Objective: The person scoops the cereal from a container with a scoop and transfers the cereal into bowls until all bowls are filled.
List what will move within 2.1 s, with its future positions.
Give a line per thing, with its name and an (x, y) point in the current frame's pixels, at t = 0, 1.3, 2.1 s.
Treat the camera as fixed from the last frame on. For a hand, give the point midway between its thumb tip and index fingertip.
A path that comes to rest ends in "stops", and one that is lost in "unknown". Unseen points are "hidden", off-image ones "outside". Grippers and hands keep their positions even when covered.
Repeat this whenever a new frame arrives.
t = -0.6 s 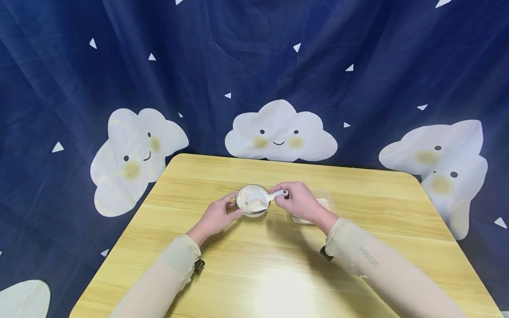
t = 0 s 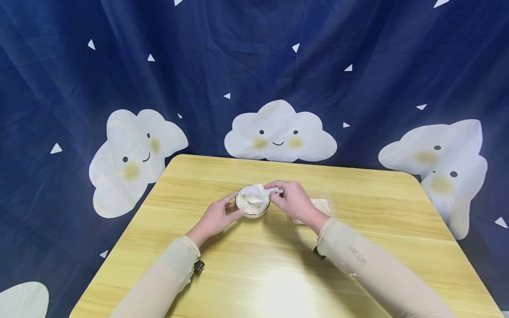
white plastic scoop: (259, 193) (306, 186) (325, 209)
right hand: (266, 192) (318, 190) (337, 209)

